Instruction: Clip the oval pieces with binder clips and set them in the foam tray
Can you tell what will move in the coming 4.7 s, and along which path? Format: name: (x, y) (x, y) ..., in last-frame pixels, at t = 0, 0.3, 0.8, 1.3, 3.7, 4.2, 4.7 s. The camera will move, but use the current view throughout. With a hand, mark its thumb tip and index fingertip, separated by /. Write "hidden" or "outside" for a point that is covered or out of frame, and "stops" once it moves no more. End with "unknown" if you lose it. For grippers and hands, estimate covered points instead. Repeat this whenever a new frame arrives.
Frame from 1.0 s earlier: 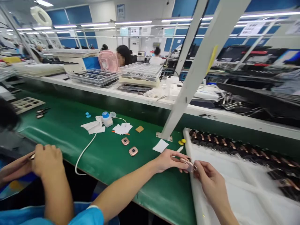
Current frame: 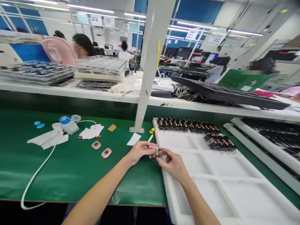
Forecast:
rose-gold oval piece: (154, 151) (158, 158) (157, 154) (152, 145) (148, 143) (149, 144) (147, 141)
black binder clip: (160, 153) (161, 151) (161, 154) (161, 146) (145, 152) (146, 152) (144, 148)
left hand: (157, 151)/(158, 147) (161, 160)/(161, 156) (160, 156)/(158, 152) (156, 145)/(155, 142) (151, 144)/(150, 139) (151, 145)/(149, 140) (150, 139)/(149, 138)
right hand: (159, 157)/(159, 151) (164, 153)/(165, 151) (161, 151)/(161, 154) (171, 147)/(167, 155) unknown

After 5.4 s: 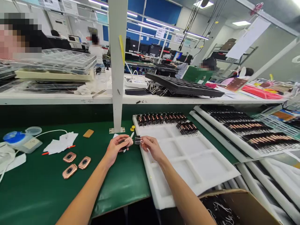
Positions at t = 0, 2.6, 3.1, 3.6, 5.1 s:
rose-gold oval piece: (129, 142) (178, 127) stops
rose-gold oval piece: (84, 162) (135, 142) (132, 142) (133, 141) (129, 138)
black binder clip: (123, 149) (180, 132) stops
black binder clip: (138, 140) (175, 125) stops
black binder clip: hidden hidden hidden (191, 158) (132, 144)
left hand: (129, 140)/(129, 137) (142, 144)/(140, 141) (139, 144)/(137, 142) (135, 139)/(136, 141) (132, 136)/(132, 134)

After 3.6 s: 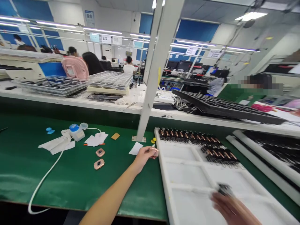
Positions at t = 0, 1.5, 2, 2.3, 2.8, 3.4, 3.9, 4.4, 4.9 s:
rose-gold oval piece: (154, 152) (150, 148) (153, 152) (153, 150) (156, 153) (153, 152) (150, 148) (149, 151) (148, 153)
black binder clip: (225, 190) (152, 154) (151, 160) (149, 157) (149, 158) (146, 157) (144, 151) stops
black binder clip: hidden hidden hidden hidden (185, 165) (158, 149) (161, 150) (156, 154) (157, 155)
left hand: (157, 150)/(157, 152) (155, 147)/(154, 145) (157, 151)/(155, 147) (158, 151)/(155, 147) (160, 154)/(160, 151) (159, 152)/(157, 148) (156, 149)/(154, 146) (156, 154)/(156, 149) (157, 155)/(157, 150)
right hand: (202, 189)/(203, 181) outside unknown

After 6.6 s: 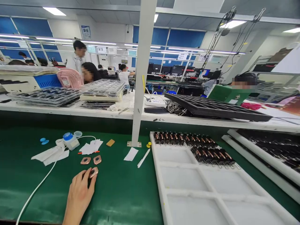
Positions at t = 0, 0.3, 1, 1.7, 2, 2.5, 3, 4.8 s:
rose-gold oval piece: (93, 173) (94, 174) (144, 154) (143, 154) (143, 154) (144, 153) (147, 155) (153, 156)
black binder clip: hidden hidden hidden (158, 148) (155, 152) (153, 153) (156, 154) (154, 165)
left hand: (94, 176)/(93, 170) (98, 170)/(95, 170) (150, 156)/(148, 153) (148, 155)/(145, 151) (147, 154)/(145, 152) (147, 153)/(145, 151) (149, 154)/(148, 152) (153, 155)/(151, 153)

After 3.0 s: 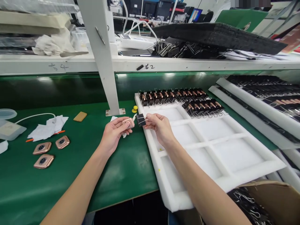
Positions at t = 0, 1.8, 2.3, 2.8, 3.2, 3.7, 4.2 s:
rose-gold oval piece: (128, 124) (124, 135) (128, 129) (122, 123) (119, 120) (122, 124) (123, 130)
black binder clip: (141, 120) (129, 148) (134, 136) (124, 132) (115, 128) stops
black binder clip: hidden hidden hidden (272, 171) (136, 109) (136, 126) (129, 134)
left hand: (131, 122)/(130, 119) (137, 121)/(135, 119) (137, 121)/(133, 118) (127, 122)/(124, 115) (117, 119)/(117, 114) (118, 124)/(120, 119) (125, 132)/(128, 128)

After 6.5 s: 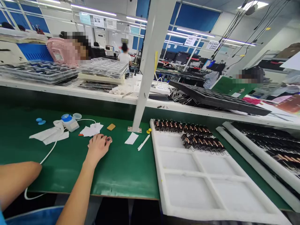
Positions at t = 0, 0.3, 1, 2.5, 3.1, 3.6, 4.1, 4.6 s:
rose-gold oval piece: (108, 139) (111, 140) (142, 133) (145, 135) (146, 137) (146, 138) (147, 141) (145, 137)
black binder clip: hidden hidden (152, 138) (139, 140) (140, 142) (141, 143) (141, 146) (140, 143)
black binder clip: hidden hidden hidden hidden hidden (205, 171) (151, 137) (148, 137)
left hand: (110, 139)/(110, 138) (112, 142)/(109, 139) (142, 132)/(142, 132) (147, 135)/(145, 131) (148, 138)/(145, 133) (148, 139)/(147, 135) (148, 141)/(147, 137) (146, 138)/(146, 135)

